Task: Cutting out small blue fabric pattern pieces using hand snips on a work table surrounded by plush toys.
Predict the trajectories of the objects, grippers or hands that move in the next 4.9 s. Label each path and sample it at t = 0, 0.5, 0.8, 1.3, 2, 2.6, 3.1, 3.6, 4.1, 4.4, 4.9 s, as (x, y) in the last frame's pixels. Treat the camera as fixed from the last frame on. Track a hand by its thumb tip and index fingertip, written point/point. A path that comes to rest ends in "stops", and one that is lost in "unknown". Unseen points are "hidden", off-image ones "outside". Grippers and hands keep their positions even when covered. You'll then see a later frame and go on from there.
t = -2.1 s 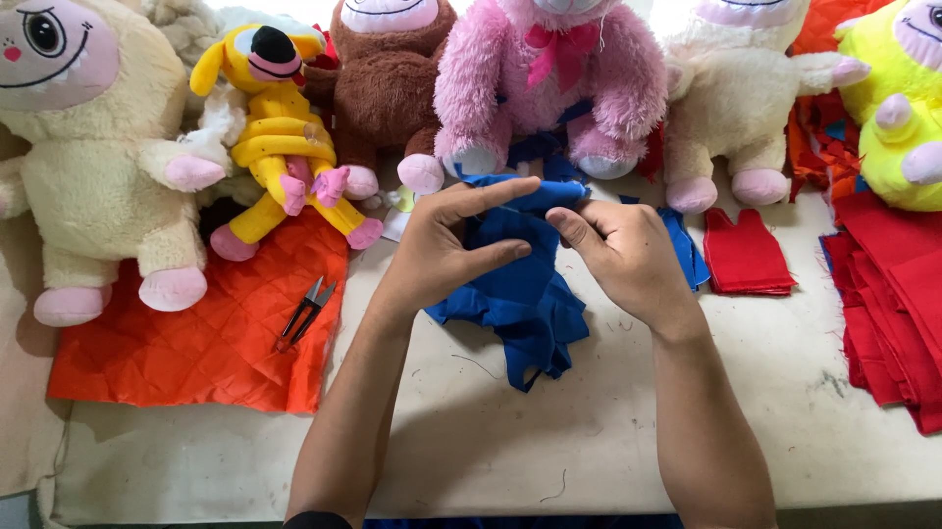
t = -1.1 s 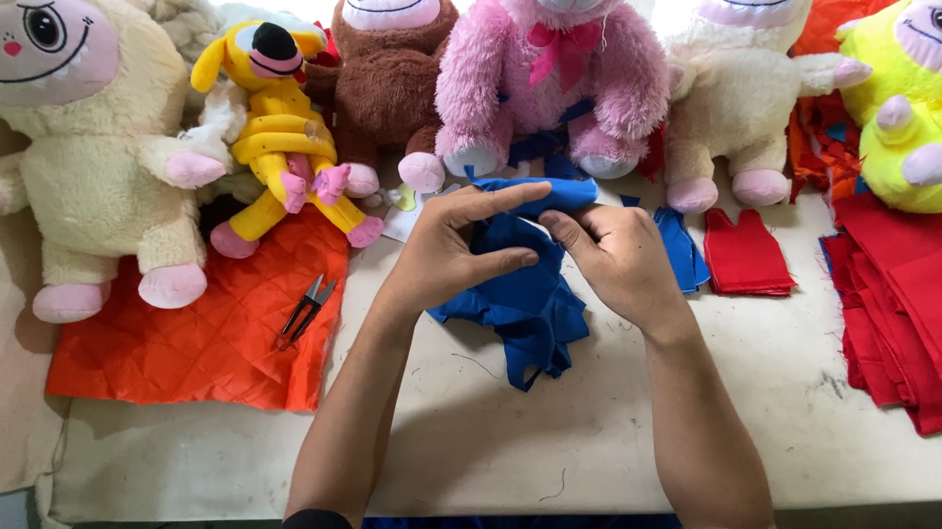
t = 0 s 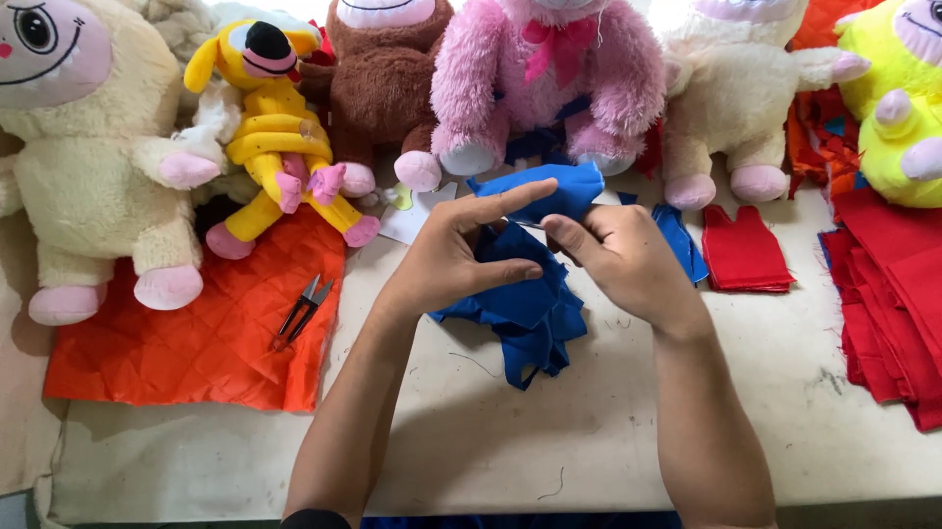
thread snips with red and green handles: (536, 228) (559, 220) (610, 174) (664, 151) (667, 204) (709, 182) (667, 220) (792, 135) (788, 132) (775, 133) (753, 140)
small blue cut fabric piece: (553, 191) (536, 180) (548, 243) (605, 204) (652, 248) (678, 245) (658, 240) (730, 195) (726, 193) (719, 192) (708, 196)
left hand: (545, 272)/(550, 174) (535, 260)/(534, 163) (530, 231)/(544, 224) (523, 241)/(556, 232) (532, 254)/(543, 232) (651, 253)/(625, 251) (643, 254)/(629, 239) (655, 251)/(658, 242) (688, 271)/(686, 270) (673, 267)/(655, 273) (654, 277)/(644, 270)
right hand: (554, 214)/(567, 267) (569, 206)/(582, 252) (623, 183)/(580, 199) (616, 179)/(624, 166) (650, 241)/(652, 205) (694, 215)/(687, 193) (670, 243)/(666, 223) (754, 173)/(770, 140) (753, 169)/(764, 138) (742, 167)/(755, 133) (723, 172)/(735, 140)

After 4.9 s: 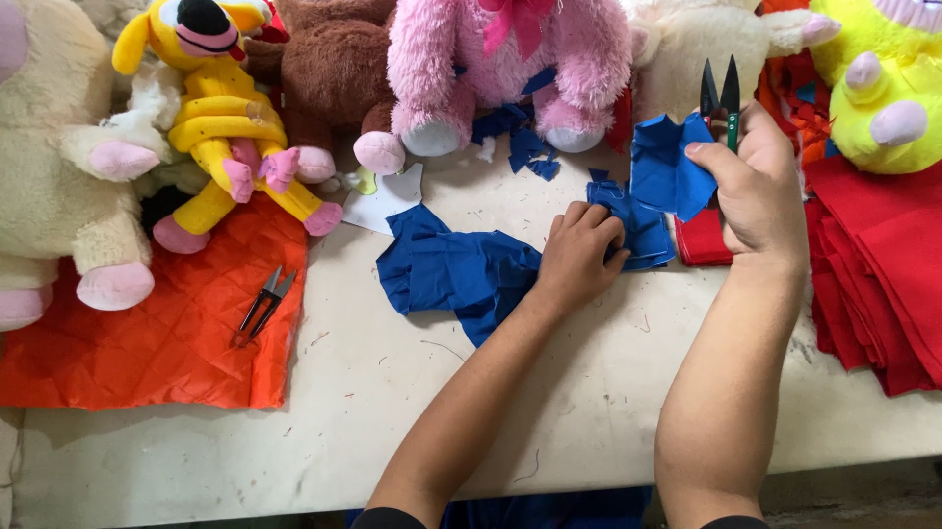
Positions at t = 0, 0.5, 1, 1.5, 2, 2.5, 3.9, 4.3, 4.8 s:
thread snips with red and green handles: (720, 107) (652, 203) (650, 193) (679, 172) (669, 165) (661, 169) (644, 154) (630, 164) (627, 153)
small blue cut fabric piece: (674, 168) (631, 222) stops
small blue cut fabric piece: (450, 270) (450, 270) (450, 270) (450, 270) (450, 270) (450, 270) (463, 270) (556, 235) (569, 220)
left hand: (627, 254)/(616, 246) (617, 254)/(606, 222) (588, 229)/(587, 185) (617, 255)/(624, 234) (617, 259)/(619, 242) (617, 259)/(622, 241) (531, 272)/(487, 241) (542, 239)/(560, 229) (543, 195)/(545, 186)
right hand: (690, 142)/(701, 108) (653, 219)/(652, 208) (637, 213)/(641, 193) (664, 181)/(671, 186) (649, 183)/(656, 172) (641, 191)/(653, 186) (638, 173)/(633, 179) (612, 203)/(581, 187) (582, 192)/(593, 184)

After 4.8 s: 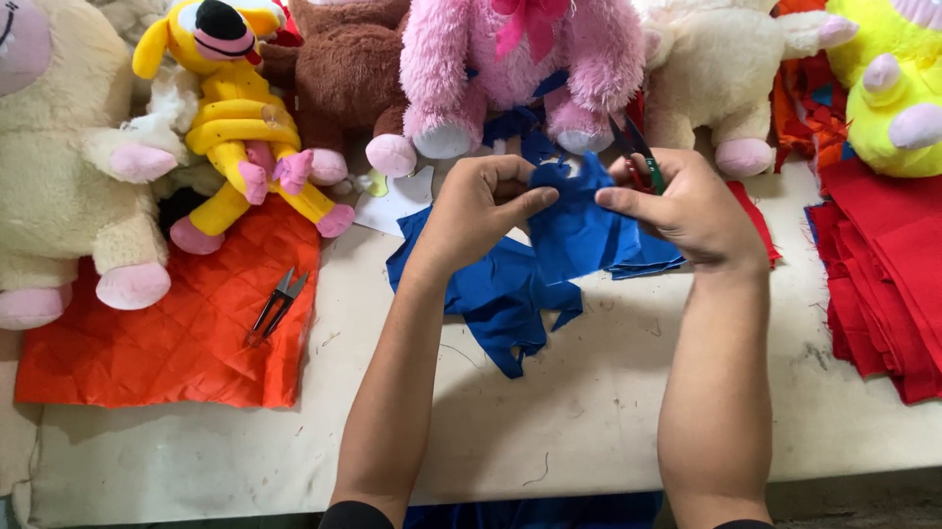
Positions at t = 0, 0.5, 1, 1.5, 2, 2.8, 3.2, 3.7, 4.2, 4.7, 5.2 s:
thread snips with red and green handles: (639, 156) (674, 175) (708, 174) (646, 178) (666, 186) (577, 200) (614, 178) (574, 159) (659, 139) (746, 125) (687, 154)
large blue fabric remnant: (489, 292) (489, 292) (489, 292) (489, 292) (489, 292) (478, 307) (410, 306) (432, 238) (440, 261) (484, 225) (443, 329)
small blue cut fabric piece: (580, 223) (635, 225) stops
left hand: (553, 198)/(555, 188) (571, 222)/(574, 199) (638, 302)/(653, 262) (640, 269)/(638, 258) (642, 257)/(625, 199) (512, 253)/(513, 228) (493, 233)/(479, 154) (423, 175)/(394, 107) (451, 222)/(430, 150) (450, 258)/(404, 260) (423, 302)/(459, 215)
right hand: (593, 194)/(603, 187) (655, 205)/(666, 202) (679, 180)/(701, 200) (633, 189)/(628, 194) (658, 206)/(658, 229) (551, 232)/(544, 199) (557, 182)/(561, 189) (532, 197)/(554, 192) (602, 145)/(627, 152) (680, 116)/(697, 114) (604, 185)/(607, 164)

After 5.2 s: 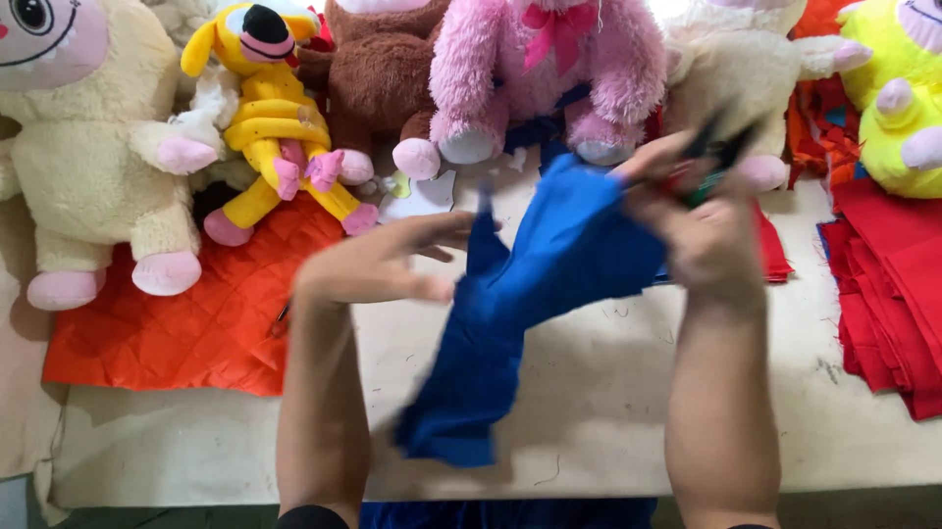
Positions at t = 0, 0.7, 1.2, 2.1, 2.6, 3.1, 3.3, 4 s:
thread snips with red and green handles: (706, 162) (595, 180) (606, 195) (623, 217) (683, 213) (572, 214) (508, 232) (578, 262)
large blue fabric remnant: (515, 287) (485, 206) (496, 257) (435, 223) (529, 290) (455, 186) (398, 207) (402, 207)
left hand: (452, 294)/(483, 216) (480, 224)/(437, 97) (494, 246)/(506, 130) (337, 159)/(344, 130) (530, 308)/(540, 176) (441, 180)/(461, 156) (434, 190)/(434, 160) (479, 220)/(403, 256)
right hand: (626, 190)/(630, 169) (555, 207)/(559, 214) (569, 187)/(539, 216) (593, 259)/(584, 247) (631, 257)/(613, 262) (537, 230)/(525, 229) (466, 286)/(459, 227) (521, 259)/(540, 278)

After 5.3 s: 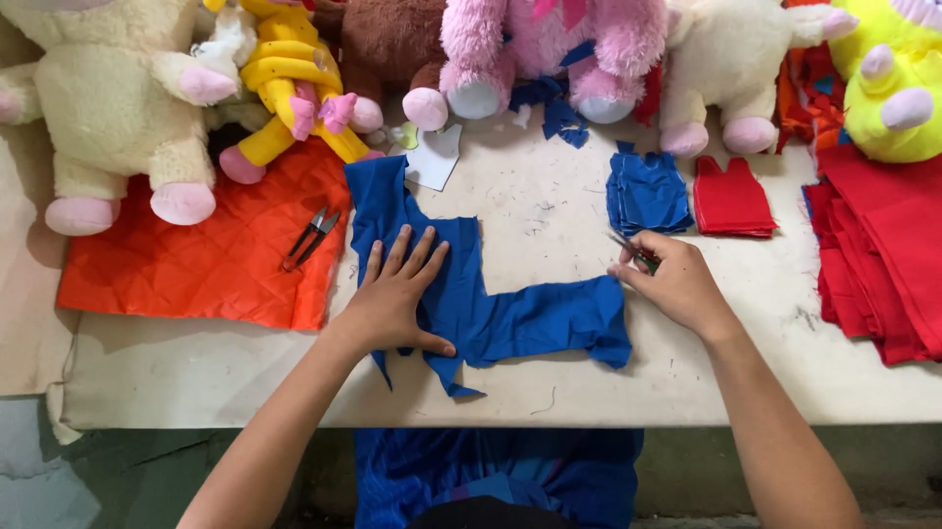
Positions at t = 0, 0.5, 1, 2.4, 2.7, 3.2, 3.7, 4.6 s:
thread snips with red and green handles: (636, 254) (638, 265) (632, 272) (585, 280) (593, 284) (597, 287) (599, 288) (566, 266)
large blue fabric remnant: (456, 294) (457, 280) (455, 270) (430, 251) (429, 253) stops
white card pattern template: (433, 156) (433, 156) (433, 156) (433, 156) (433, 156) (433, 156) (435, 153) (536, 297)
left hand: (460, 355)/(446, 246) (519, 361)/(529, 282) (565, 323)/(580, 286) (522, 331)/(522, 249) (523, 334)/(522, 249) (505, 225)/(487, 204) (470, 159)/(471, 143) (497, 287)/(482, 259)
right hand: (613, 272)/(620, 265) (616, 274)/(618, 276) (611, 269)/(648, 258) (560, 289)/(597, 256) (549, 309)/(606, 257) (560, 326)/(611, 264) (560, 326)/(611, 263) (552, 280)/(546, 257)

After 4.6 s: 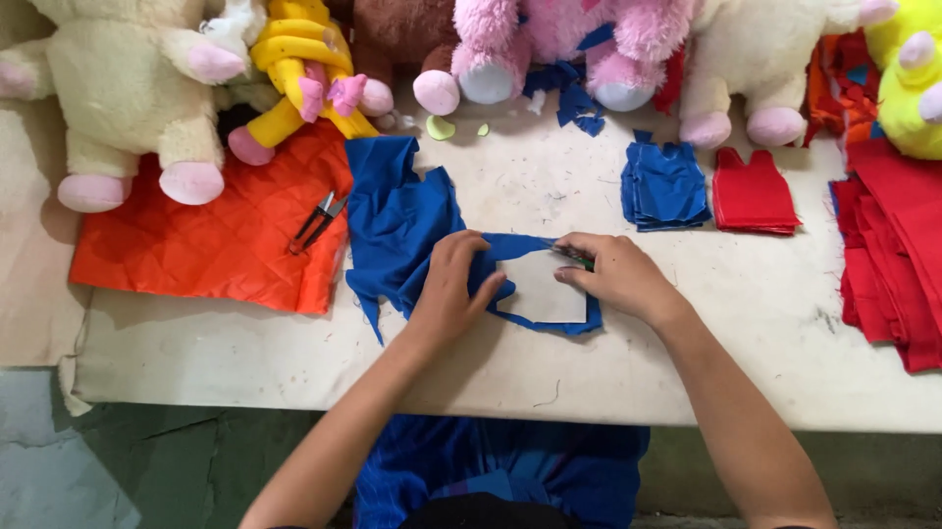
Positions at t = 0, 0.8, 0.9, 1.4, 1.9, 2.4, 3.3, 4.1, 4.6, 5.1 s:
thread snips with red and green handles: (574, 257) (599, 244) (595, 245) (592, 243) (590, 247) (600, 240) (600, 240) (592, 256) (596, 241) (536, 301)
white card pattern template: (542, 288) (566, 289) (566, 287) (566, 277) (564, 274) (567, 273) (564, 284) (556, 290) (563, 287) (548, 263)
left hand: (503, 277)/(487, 248) (564, 310)/(553, 257) (561, 304)/(553, 254) (561, 295)/(550, 246) (561, 292)/(548, 241) (567, 293)/(549, 240) (571, 313)/(547, 237) (518, 260)/(500, 221) (491, 262)/(476, 240) (500, 216)/(495, 217)
right hand: (560, 271)/(554, 247) (575, 258)/(588, 229) (576, 261)/(585, 232) (584, 249)/(593, 224) (576, 261)/(586, 225) (581, 256)/(593, 229) (580, 271)/(592, 249) (577, 274)/(578, 251) (589, 252)/(589, 232) (541, 283)/(521, 309)

